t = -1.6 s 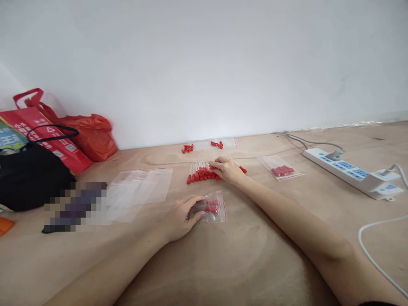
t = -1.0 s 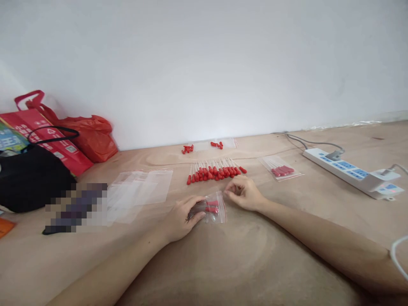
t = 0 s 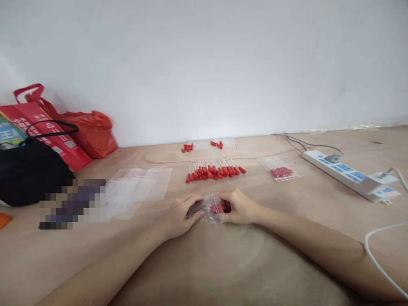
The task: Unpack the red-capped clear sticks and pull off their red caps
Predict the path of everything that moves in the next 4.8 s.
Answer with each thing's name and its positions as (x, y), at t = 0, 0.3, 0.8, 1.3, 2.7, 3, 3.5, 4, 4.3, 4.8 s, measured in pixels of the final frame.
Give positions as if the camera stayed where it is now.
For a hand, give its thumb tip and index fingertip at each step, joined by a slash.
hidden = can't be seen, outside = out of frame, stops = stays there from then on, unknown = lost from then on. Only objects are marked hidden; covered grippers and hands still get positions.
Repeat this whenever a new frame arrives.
clear zip bag: (207, 208) (210, 208) (210, 210) (201, 210) (128, 183) (128, 191) stops
clear zip bag: (280, 168) (280, 168) (280, 168) (280, 168) (279, 154) (211, 216) (201, 205) stops
bunch of red-capped clear sticks: (215, 207) (228, 190) (231, 158) (217, 167) hidden hidden hidden hidden hidden hidden
left hand: (203, 211)/(206, 201) (202, 212)/(205, 201) (205, 226)/(214, 206) (205, 211)/(206, 199) (143, 172)/(120, 162) (176, 184)/(171, 170) (212, 218)/(217, 194) (216, 209)/(219, 190) stops
right hand: (217, 217)/(218, 212) (230, 193)/(231, 189) (234, 161)/(236, 158) (214, 168)/(215, 167) (280, 156)/(281, 158) (216, 212)/(216, 202) (223, 205)/(225, 198) (225, 203)/(221, 203) (224, 203)/(220, 202) (221, 204)/(219, 199)

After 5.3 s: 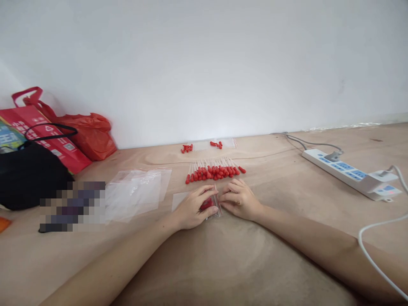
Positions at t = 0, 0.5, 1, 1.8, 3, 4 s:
bunch of red-capped clear sticks: hidden hidden hidden hidden (210, 206) (257, 166)
left hand: (216, 209)/(220, 194) (216, 207)/(221, 197) (213, 200)/(215, 205) (204, 196)/(210, 200) (200, 217)/(204, 198) (199, 218)/(204, 198)
right hand: (220, 201)/(220, 203) (220, 201)/(219, 204) (220, 203)/(219, 206) (224, 204)/(223, 207) (216, 215)/(209, 204) (258, 167)/(261, 164)

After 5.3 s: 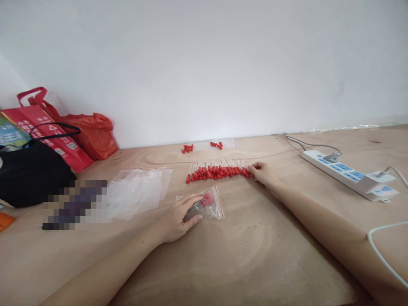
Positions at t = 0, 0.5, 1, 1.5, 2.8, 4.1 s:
clear zip bag: (205, 206) (204, 205) (204, 205) (205, 206) (208, 211) (196, 227)
bunch of red-capped clear sticks: (206, 201) (206, 200) (206, 200) (206, 201) (222, 206) (251, 168)
left hand: (200, 216)/(204, 198) (200, 216)/(204, 198) (200, 216)/(205, 198) (200, 216)/(205, 198) (204, 226)/(210, 201) (208, 225)/(214, 204)
right hand: (247, 167)/(249, 170) (241, 175)/(241, 167) (243, 177)/(242, 169) (223, 200)/(224, 197) (224, 214)/(227, 210) (250, 169)/(250, 165)

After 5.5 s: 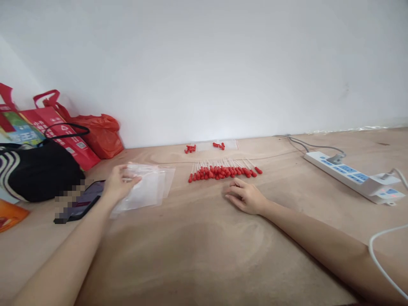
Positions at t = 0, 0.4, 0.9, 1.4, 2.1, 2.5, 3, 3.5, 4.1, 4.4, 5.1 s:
clear zip bag: (137, 180) (140, 189) stops
clear stick: hidden hidden (192, 169) (194, 168) (213, 187) (213, 189) (213, 192) (222, 189) stops
red cap: hidden hidden (190, 178) (194, 183) (201, 190) (203, 189) (206, 193) (194, 189) (190, 188) (192, 188) (199, 184)
left hand: (144, 177)/(131, 167) (161, 178)/(156, 167) (201, 204)/(203, 193) (212, 177)/(213, 174) (198, 194)/(199, 191) (206, 196)/(208, 183) (205, 195)/(208, 197) (195, 192)/(198, 194) (193, 190)/(192, 189) (199, 194)/(195, 190) (204, 170)/(200, 172)
right hand: (228, 198)/(225, 195) (227, 201)/(223, 196) (225, 211)/(216, 197) (224, 210)/(217, 197) (219, 195)/(217, 180) (213, 190)/(211, 188) (215, 194)/(215, 196) (224, 191)/(224, 193) (229, 188)/(225, 189) (223, 193)/(222, 192) (226, 182)/(226, 188)

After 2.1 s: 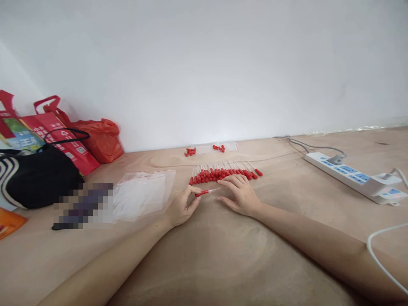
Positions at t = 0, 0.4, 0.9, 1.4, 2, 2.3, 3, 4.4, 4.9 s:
clear stick: (214, 190) (214, 192) (214, 195) (222, 191) stops
red cap: (202, 193) (204, 192) (207, 196) (194, 192) (190, 191) (193, 191) (200, 188) stops
red cap: hidden hidden hidden hidden hidden hidden (200, 172) (209, 203) (209, 205)
left hand: (199, 197)/(200, 194) (207, 199)/(209, 186) (206, 198)/(209, 200) (196, 195)/(199, 197) (194, 193)/(193, 192) (200, 197)/(196, 193) (205, 172)/(200, 175) (210, 204)/(211, 205) (206, 207)/(208, 210)
right hand: (220, 197)/(218, 182) (214, 193)/(212, 191) (216, 197)/(217, 199) (225, 194)/(225, 196) (230, 191)/(226, 191) (224, 195)/(223, 194) (228, 185)/(227, 191) (219, 203)/(218, 202) (222, 204)/(222, 205)

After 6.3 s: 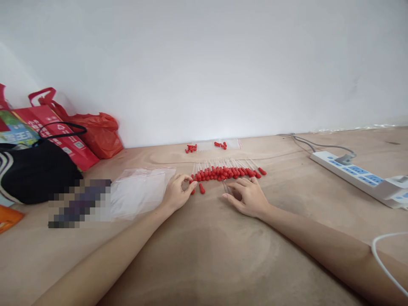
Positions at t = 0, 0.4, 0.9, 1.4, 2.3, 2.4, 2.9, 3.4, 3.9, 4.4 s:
clear stick: hidden hidden (204, 186) (221, 199) (218, 208) (225, 202) (238, 194) (231, 192) stops
red cap: hidden (194, 175) (191, 192) (210, 200) (210, 209) (197, 201) (179, 190) (191, 191) stops
left hand: (195, 183)/(192, 183) (200, 175)/(196, 176) (190, 193)/(191, 191) (208, 205)/(209, 200) (207, 208)/(209, 212) (198, 204)/(201, 207) (184, 189)/(182, 187) (189, 196)/(189, 184) (186, 197)/(187, 185) (186, 193)/(186, 187)
right hand: (224, 197)/(227, 190) (230, 188)/(231, 189) (230, 193)/(231, 172) (224, 201)/(220, 197) (226, 209)/(224, 207) (232, 204)/(229, 203) (243, 191)/(238, 188) (232, 195)/(232, 191) (233, 191)/(233, 193) (234, 190)/(235, 194)

